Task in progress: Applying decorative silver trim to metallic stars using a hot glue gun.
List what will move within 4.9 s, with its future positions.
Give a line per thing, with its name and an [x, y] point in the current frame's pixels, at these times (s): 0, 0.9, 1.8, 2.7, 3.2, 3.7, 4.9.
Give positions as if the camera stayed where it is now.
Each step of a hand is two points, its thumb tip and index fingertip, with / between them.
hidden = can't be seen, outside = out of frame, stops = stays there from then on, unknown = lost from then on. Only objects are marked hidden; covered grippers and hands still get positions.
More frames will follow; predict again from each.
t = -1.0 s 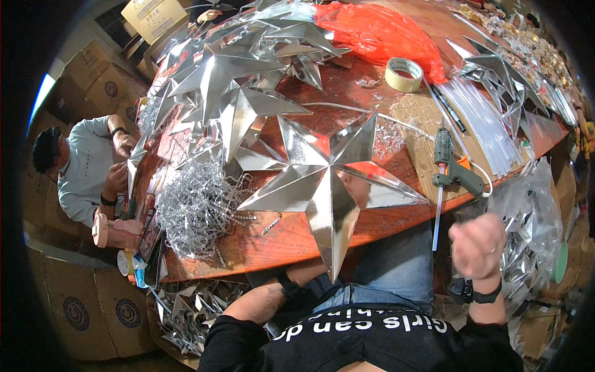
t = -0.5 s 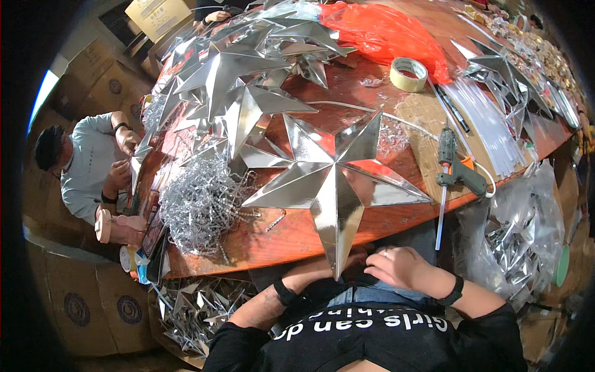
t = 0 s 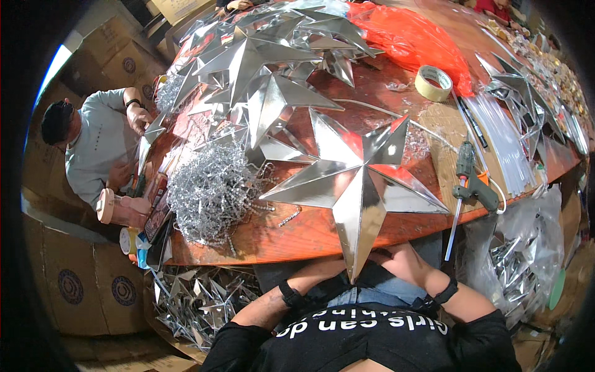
left hand: [365, 264]/[369, 254] [370, 253]/[373, 236] [353, 241]/[357, 233] [361, 248]/[366, 243] [360, 249]/[368, 244] [359, 248]/[364, 241] [351, 239]/[358, 238]
right hand: [370, 258]/[366, 244] [391, 258]/[384, 250] [381, 240]/[376, 226] [375, 236]/[371, 220] [367, 240]/[365, 224] [371, 233]/[367, 219] unknown

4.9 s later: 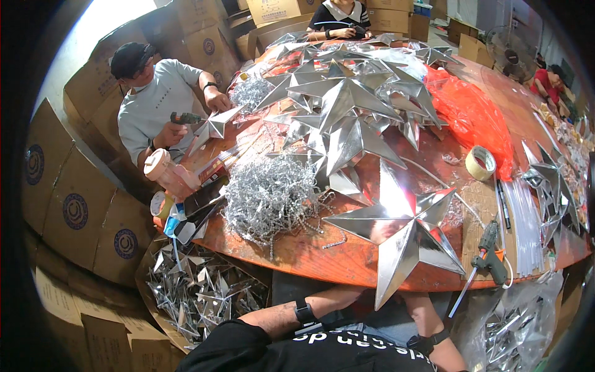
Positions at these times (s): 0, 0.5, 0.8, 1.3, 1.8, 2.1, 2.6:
left hand: [370, 281]/[375, 282] [367, 281]/[373, 277] [374, 275]/[380, 271] [381, 275]/[385, 271] [385, 273]/[389, 267] stops

